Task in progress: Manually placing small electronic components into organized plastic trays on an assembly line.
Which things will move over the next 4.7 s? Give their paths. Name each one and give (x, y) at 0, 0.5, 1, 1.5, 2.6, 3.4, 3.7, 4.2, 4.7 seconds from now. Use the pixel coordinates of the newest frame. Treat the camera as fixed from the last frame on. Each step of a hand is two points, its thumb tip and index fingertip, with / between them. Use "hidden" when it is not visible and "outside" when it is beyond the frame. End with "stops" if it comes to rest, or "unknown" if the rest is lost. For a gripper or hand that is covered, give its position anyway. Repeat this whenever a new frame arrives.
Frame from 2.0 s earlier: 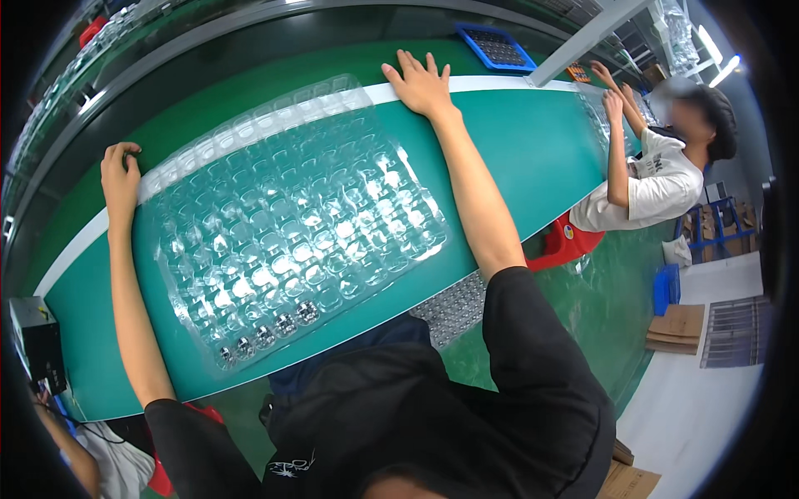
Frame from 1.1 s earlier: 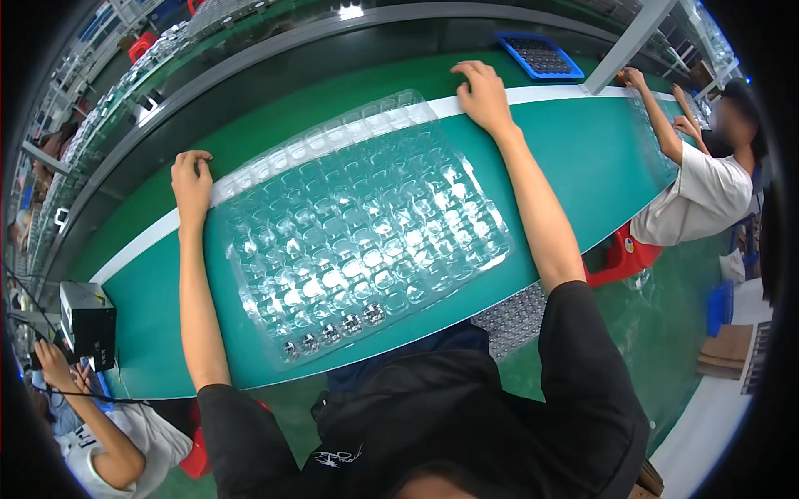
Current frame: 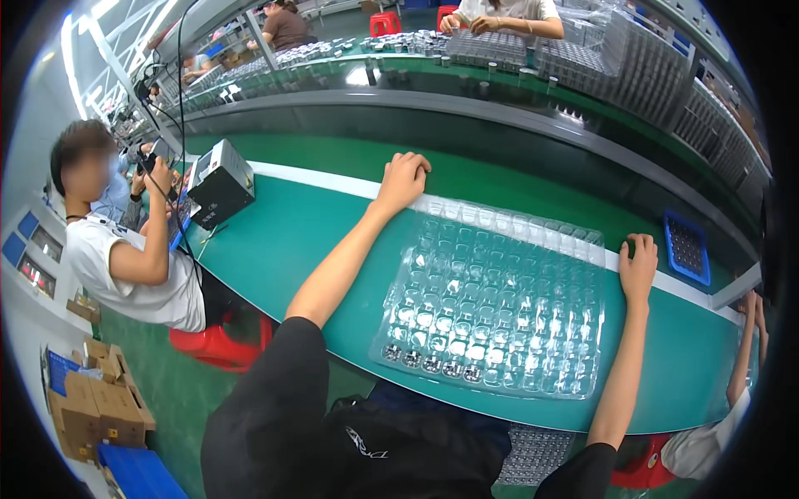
right hand: (629, 245)/(633, 240) (624, 240)/(626, 237) (620, 241)/(624, 237) (617, 237)/(620, 236) (630, 238)/(631, 237) (655, 247)/(653, 256) (648, 245)/(648, 256) (636, 244)/(639, 252) (642, 247)/(644, 253)

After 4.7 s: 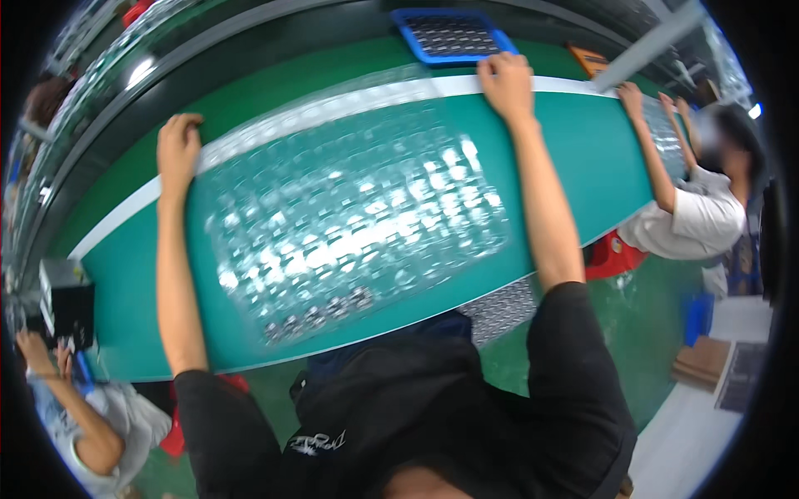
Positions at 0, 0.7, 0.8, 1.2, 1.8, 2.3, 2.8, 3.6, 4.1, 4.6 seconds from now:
mostly empty clear plastic tray: (352, 206) (352, 206) (352, 206) (352, 206) (352, 206) (352, 206) (345, 203) (326, 211) (384, 208) (384, 208)
clear plastic tray filled with components: (499, 308) (499, 308) (499, 308) (499, 308) (499, 308) (499, 308) (499, 308) (499, 308) (499, 308) (544, 291)
bunch of small metal components: (316, 316) (316, 316) (316, 316) (316, 316) (316, 316) (316, 316) (312, 315) (272, 312) (328, 318) hidden
left hand: (188, 127)/(194, 121) (337, 320)/(332, 306) (330, 318)/(324, 298) (327, 320)/(323, 305) (332, 317)/(328, 309) (242, 268)/(241, 256) (233, 281)/(221, 262) (209, 275)/(190, 253) (269, 348)/(280, 343) (454, 251)/(449, 255)
right hand: (482, 61)/(489, 66) (379, 307)/(371, 287) (374, 311)/(371, 290) (353, 312)/(362, 301) (362, 314)/(368, 301) (404, 246)/(403, 229) (471, 206)/(484, 179) (555, 306)/(543, 305) (480, 337)/(480, 342) (479, 331)/(484, 336)

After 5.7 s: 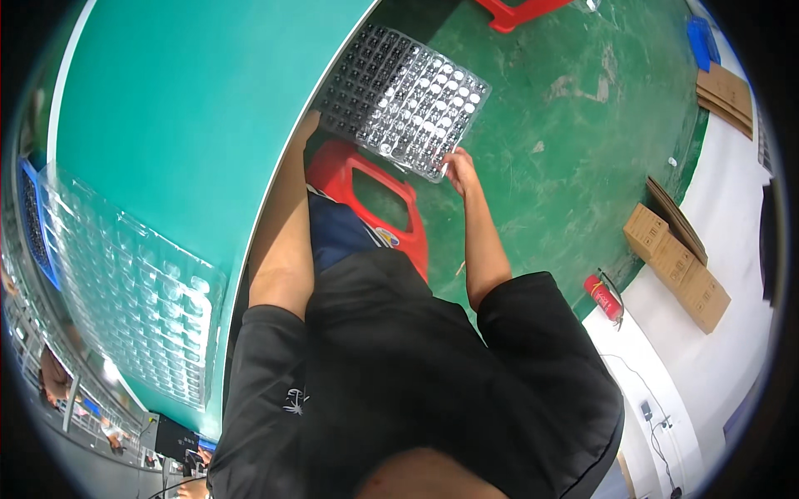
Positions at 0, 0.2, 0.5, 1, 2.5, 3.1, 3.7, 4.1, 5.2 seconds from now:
clear plastic tray filled with components: (402, 102) (413, 102) (404, 104) (410, 105) (404, 114) (427, 120) (507, 130) (645, 344) (128, 50)
left hand: (309, 115)/(297, 102) (329, 114)/(317, 102) (316, 112)/(303, 102) (333, 117)/(323, 101) (340, 110)/(324, 102) (346, 86)/(351, 108) (440, 106)/(433, 113) (545, 212)/(525, 145) (150, 430)/(111, 387)
right hand: (443, 158)/(442, 145) (447, 165)/(448, 142) (448, 160)/(450, 135) (455, 162)/(456, 131) (465, 171)/(460, 140) (485, 182)/(481, 152) (560, 208)/(559, 174) (653, 205)/(650, 155) unknown

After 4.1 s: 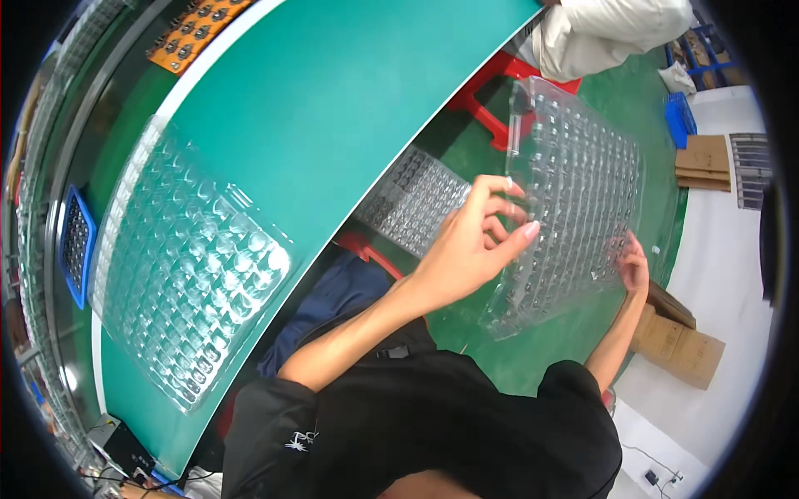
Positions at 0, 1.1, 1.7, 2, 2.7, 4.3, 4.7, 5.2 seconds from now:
mostly empty clear plastic tray: (185, 264) (185, 264) (218, 248) (212, 254) (189, 268) stops
clear plastic tray filled with components: (572, 206) (303, 75) (281, 80) (265, 81) (232, 156) stops
left hand: (529, 232)/(515, 196) (169, 367)/(152, 303) (110, 326)/(122, 335) (117, 325)/(128, 339) (116, 326)/(118, 327) (118, 337)/(109, 325) (204, 395)/(189, 391) (205, 398)/(197, 395)
right hand: (623, 261)/(618, 223) (475, 8)/outside (457, 20)/(468, 6) (476, 16)/(482, 9) (482, 22)/(486, 12) (282, 105)/(272, 94) (220, 359)/(202, 361) (217, 389)/(212, 378)

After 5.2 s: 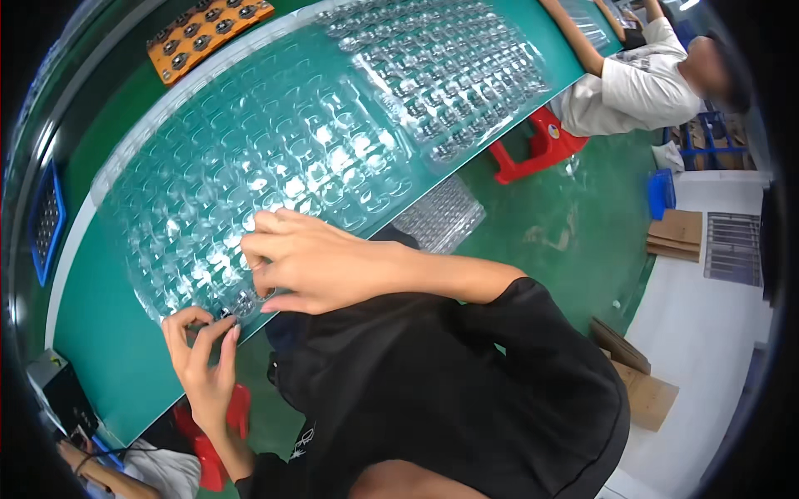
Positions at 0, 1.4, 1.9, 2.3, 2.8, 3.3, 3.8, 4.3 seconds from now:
mostly empty clear plastic tray: (256, 168) (239, 195) (234, 194) (217, 165) (329, 10) (281, 10) (263, 11) outside
bunch of small metal components: (243, 303) (242, 322) (235, 348) (190, 380) (150, 323) (124, 269) (108, 224) (94, 279)
left hand: (232, 331)/(225, 321) (259, 323)/(221, 286) (235, 367)/(186, 339) (166, 403)/(120, 366) (122, 288)/(117, 248) (103, 235)/(105, 199) (99, 214)/(109, 172) (97, 200)/(93, 177)
right hand: (275, 312)/(276, 293) (367, 264)/(343, 262) (286, 301)/(253, 244) (260, 329)/(225, 235) (267, 242)/(288, 93) (166, 281)/(160, 177) (180, 256)/(157, 210) (174, 224)/(170, 156)

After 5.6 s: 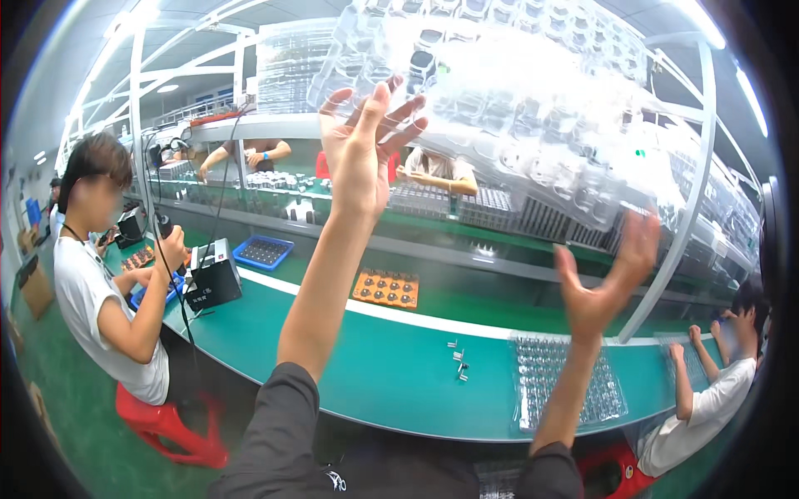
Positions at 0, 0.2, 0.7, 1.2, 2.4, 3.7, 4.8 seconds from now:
mostly empty clear plastic tray: (493, 87) (438, 40) (323, 2) (323, 13) (328, 24) (323, 21) hidden
left hand: (381, 90)/(354, 88) (364, 55)/(339, 60) (276, 39)/(286, 36) (299, 289)/(298, 290) (305, 301)/(305, 303) (304, 304)/(304, 306) (374, 347)/(378, 332)
right hand: (583, 243)/(641, 216) (507, 134)/(496, 98) (396, 4)/outside (360, 7)/outside (342, 19)/(353, 10) (339, 17)/(350, 10) (622, 393)/(630, 393)

